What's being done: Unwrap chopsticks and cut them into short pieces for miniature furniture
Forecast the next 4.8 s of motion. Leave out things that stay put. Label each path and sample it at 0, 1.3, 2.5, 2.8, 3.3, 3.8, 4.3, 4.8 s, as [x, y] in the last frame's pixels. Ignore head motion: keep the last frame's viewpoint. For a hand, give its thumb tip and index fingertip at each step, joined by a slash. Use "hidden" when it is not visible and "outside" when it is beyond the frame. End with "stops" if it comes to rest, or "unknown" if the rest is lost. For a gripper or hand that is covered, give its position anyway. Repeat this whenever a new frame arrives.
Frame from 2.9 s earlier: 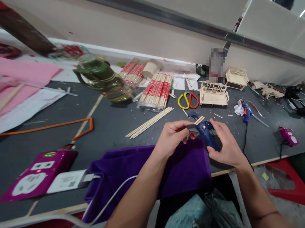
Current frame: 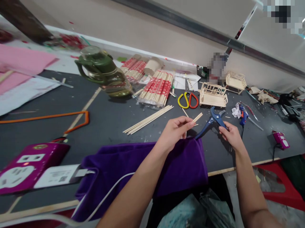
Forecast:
blue cutting pliers: [214, 120] [205, 123] [200, 129] [201, 129] [201, 132] stops
small bunch of cut chopstick pieces: [193, 121] [207, 136] [194, 122] [196, 122] [198, 125] stops
left hand: [197, 122]/[195, 125] [209, 139]/[209, 141] [195, 123]/[194, 127] [198, 125]/[194, 131] [197, 127]/[197, 131] [197, 130]/[192, 139] [194, 128]/[195, 134] [193, 128]/[195, 133]
right hand: [219, 127]/[218, 125] [199, 146]/[197, 123] [205, 140]/[207, 120] [206, 141]/[207, 121] [209, 141]/[208, 122] [209, 143]/[208, 122] [207, 143]/[209, 121] [206, 145]/[206, 125]

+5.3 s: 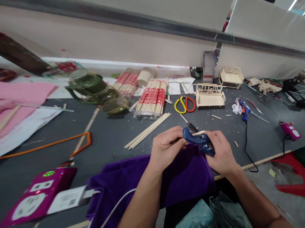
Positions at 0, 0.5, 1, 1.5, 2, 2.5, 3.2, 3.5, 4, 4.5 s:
blue cutting pliers: [200, 139] [199, 137] [197, 135] [198, 135] [199, 135] [202, 132] [206, 129] [199, 132] [197, 134] [216, 126]
small bunch of cut chopstick pieces: [195, 134] [191, 132] [189, 130] [189, 130] [190, 131] [190, 132] [181, 131] [179, 134] [178, 135] [172, 138]
left hand: [192, 138]/[190, 146] [192, 134]/[190, 138] [193, 132]/[189, 135] [193, 133]/[189, 136] [196, 132]/[191, 137] [198, 132]/[193, 135] [188, 129]/[187, 130] [190, 134]/[188, 133] [190, 136]/[188, 137] [179, 123]/[179, 118]
right hand: [209, 150]/[202, 134] [199, 146]/[199, 141] [196, 145]/[198, 142] [198, 143]/[199, 141] [198, 145]/[200, 142] [201, 143]/[202, 142] [206, 137]/[207, 124] [202, 140]/[203, 122] [204, 143]/[202, 128] [214, 134]/[219, 127]

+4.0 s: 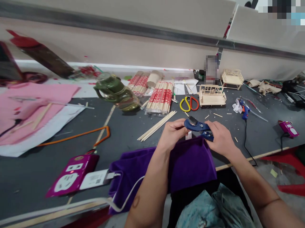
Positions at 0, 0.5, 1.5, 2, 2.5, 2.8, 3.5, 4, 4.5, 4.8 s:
blue cutting pliers: [200, 128] [217, 122] [223, 127] stops
small bunch of cut chopstick pieces: [184, 128] [178, 131] [186, 130] [199, 124] [188, 117] [189, 115] [190, 114] [192, 121] stops
thin wooden stick: [191, 130] [191, 130] [190, 124] [189, 123] hidden hidden hidden hidden hidden hidden
left hand: [194, 129]/[192, 130] [184, 118]/[184, 114] [191, 122]/[187, 110] [185, 127]/[185, 129] [189, 119]/[190, 117] [190, 120]/[192, 119] [191, 122]/[193, 122] [195, 130]/[195, 128] [192, 123]/[194, 122] [192, 124]/[194, 123]
right hand: [206, 137]/[204, 124] [215, 130]/[220, 124] [187, 117]/[187, 117] [201, 110]/[203, 114] [186, 112]/[185, 114] [186, 113]/[186, 114] [187, 112]/[188, 114] [189, 111]/[191, 115] [188, 114]/[189, 118] [189, 114]/[187, 115]

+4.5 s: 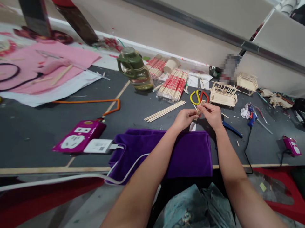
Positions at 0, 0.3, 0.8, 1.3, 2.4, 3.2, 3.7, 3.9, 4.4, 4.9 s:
small bunch of cut chopstick pieces: [199, 113] [200, 113] [201, 112] [202, 113] [198, 115] [190, 115] [195, 114] [196, 114] [197, 114] [200, 112]
long bare chopstick: hidden hidden hidden hidden [173, 108] [183, 98] [197, 104] [197, 104] [199, 104] [207, 104]
left hand: [199, 117]/[200, 117] [199, 118]/[200, 118] [170, 110]/[170, 110] [171, 113]/[170, 112] [173, 112]/[173, 113] [179, 105]/[181, 103] [200, 115]/[199, 114] [199, 115]/[198, 115] [200, 115]/[200, 116] [202, 112]/[201, 112]
right hand: [199, 106]/[198, 111] [200, 107]/[197, 108] [201, 105]/[199, 109] [202, 107]/[199, 111] [199, 105]/[197, 107] [190, 102]/[190, 107] [195, 108]/[193, 109] [195, 108]/[193, 109] [197, 108]/[195, 109] [202, 105]/[200, 108]

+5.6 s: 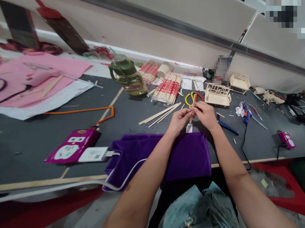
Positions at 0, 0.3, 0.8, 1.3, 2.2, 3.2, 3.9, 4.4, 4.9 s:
blue cutting pliers: [225, 126] [225, 126] [225, 126] [225, 126] [217, 126] [211, 121] [209, 120] [207, 121] [208, 123]
small bunch of cut chopstick pieces: [192, 114] [192, 114] [192, 114] [192, 112] [189, 123] [190, 123] [192, 119] [190, 120] [191, 123]
long bare chopstick: [194, 105] [192, 105] [193, 106] [196, 105] [197, 115] [200, 118] [199, 115] [197, 116] [200, 119]
left hand: [195, 113]/[194, 114] [194, 117]/[196, 115] [194, 116]/[196, 117] [194, 113]/[195, 112] [196, 119]/[193, 120] [194, 125]/[190, 126] [195, 122]/[192, 123] [195, 121]/[192, 122] [195, 124]/[191, 127]
right hand: [192, 108]/[190, 111] [191, 109]/[189, 113] [192, 108]/[190, 109] [194, 106]/[193, 110] [212, 134]/[223, 124] [209, 140]/[211, 120] [206, 131]/[207, 119] [204, 130]/[203, 121] [209, 136]/[208, 118]

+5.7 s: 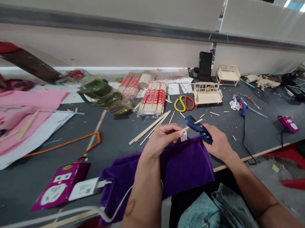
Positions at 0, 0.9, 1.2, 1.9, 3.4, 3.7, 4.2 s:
blue cutting pliers: [199, 129] [197, 123] [197, 124] [210, 115] [209, 117] [209, 115] [225, 113]
small bunch of cut chopstick pieces: [183, 130] [183, 126] [184, 125] [179, 129] [168, 121] [172, 116] hidden
pile of unwrapped chopsticks: [151, 127] [151, 127] [151, 127] [151, 127] [162, 129] [161, 128] [157, 131]
left hand: [185, 134]/[183, 135] [186, 128]/[183, 129] [186, 128]/[183, 129] [184, 127]/[183, 129] [167, 123]/[166, 122] [175, 125]/[174, 124] [176, 117]/[176, 117]
right hand: [203, 139]/[200, 126] [198, 132]/[200, 131] [198, 132]/[201, 130] [202, 122]/[202, 117] [203, 126]/[201, 119] [203, 124]/[201, 118] [219, 116]/[219, 108]

